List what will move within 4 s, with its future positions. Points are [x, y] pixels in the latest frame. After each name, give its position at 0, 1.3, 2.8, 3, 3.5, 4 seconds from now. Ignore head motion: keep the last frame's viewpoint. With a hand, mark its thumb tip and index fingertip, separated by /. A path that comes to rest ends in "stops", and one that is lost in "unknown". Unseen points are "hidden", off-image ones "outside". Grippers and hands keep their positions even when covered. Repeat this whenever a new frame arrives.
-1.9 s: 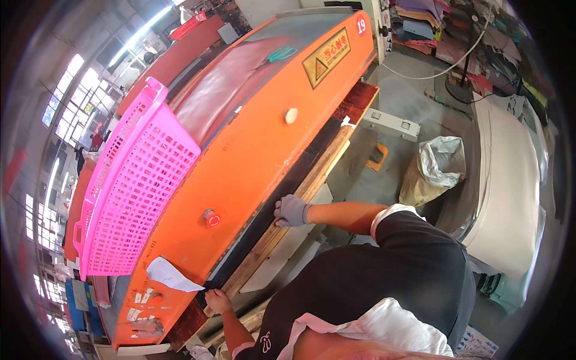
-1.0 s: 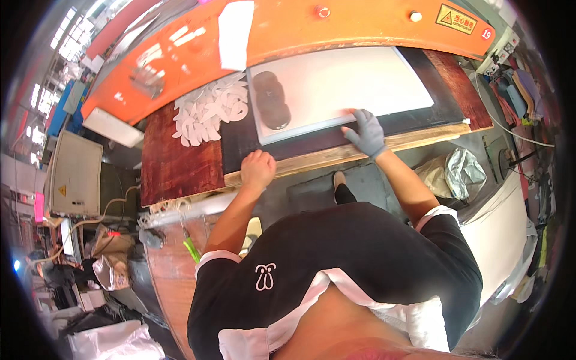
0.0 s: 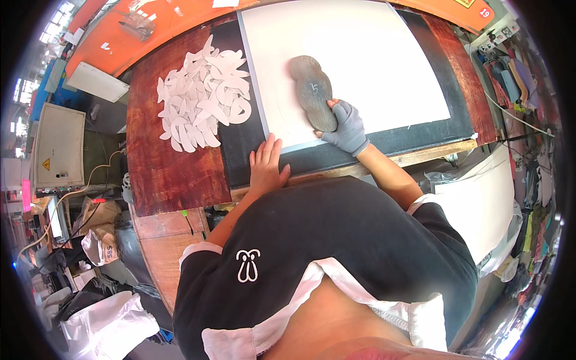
dark metal cutting die: [313, 93] [351, 96] [351, 96] [351, 96] [313, 76] [338, 72]
sliding wooden press table with black cutting board: [337, 81] [352, 81] [313, 70] [331, 76] [338, 68] [338, 69]
left hand: [286, 169]/[278, 142] [274, 147]/[266, 153] [220, 123]/[213, 131] [243, 130]/[236, 134] [280, 152]/[275, 157] [275, 166]/[270, 172]
right hand: [322, 135]/[332, 105] [342, 142]/[348, 139] [337, 97]/[341, 95] [361, 108]/[366, 113] [304, 110]/[317, 79] [335, 112]/[345, 83]

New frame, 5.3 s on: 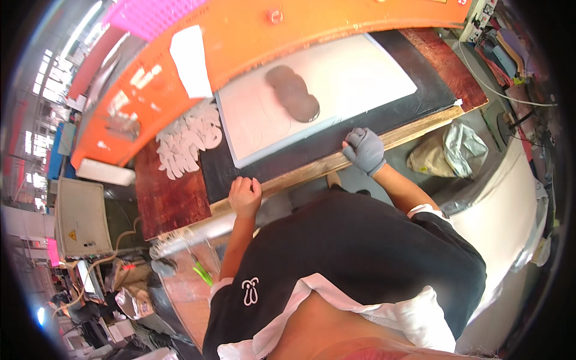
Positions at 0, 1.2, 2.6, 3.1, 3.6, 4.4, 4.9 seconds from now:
dark metal cutting die: [292, 94] [292, 94] [292, 94] [300, 128] [327, 93] [335, 92] [325, 95]
sliding wooden press table with black cutting board: [311, 99] [309, 119] [324, 84] [314, 104] stops
left hand: [256, 182]/[252, 190] [233, 161]/[229, 168] [272, 185]/[267, 193] [306, 173]/[302, 156] [305, 167]/[300, 152] [294, 196]/[290, 186] [288, 197]/[286, 197]
right hand: [347, 147]/[352, 145] [338, 127]/[342, 121] [363, 137]/[366, 135] [313, 160]/[314, 131] [341, 130]/[345, 100] [348, 130]/[353, 101] [343, 131]/[346, 104]

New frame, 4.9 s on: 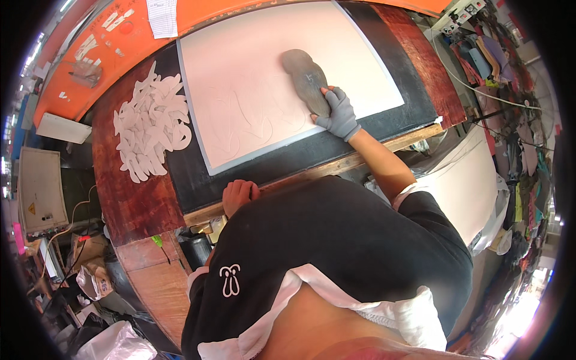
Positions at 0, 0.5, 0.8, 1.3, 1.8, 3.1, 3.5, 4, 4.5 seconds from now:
dark metal cutting die: [306, 83] [307, 84] [312, 78] [312, 78] [312, 78] [312, 78] [312, 78] [300, 165] [341, 59]
sliding wooden press table with black cutting board: [284, 83] [284, 83] [285, 87] [284, 73] [281, 96] [279, 83] [212, 36] [266, 94] [266, 94]
left hand: [254, 186]/[253, 186] [254, 188]/[253, 189] [250, 184]/[247, 190] [236, 165]/[232, 176] [219, 134]/[215, 141] [222, 159]/[215, 169] [135, 160]/[133, 173] [266, 309]/[258, 318] [298, 203]/[288, 214]
right hand: [315, 118]/[324, 91] [313, 116]/[324, 89] [343, 138]/[351, 121] [346, 128]/[351, 130] [415, 34]/[406, 34] [332, 126]/[336, 129] [261, 48]/[284, 10] [318, 257]/[345, 195] [367, 102]/[379, 63]

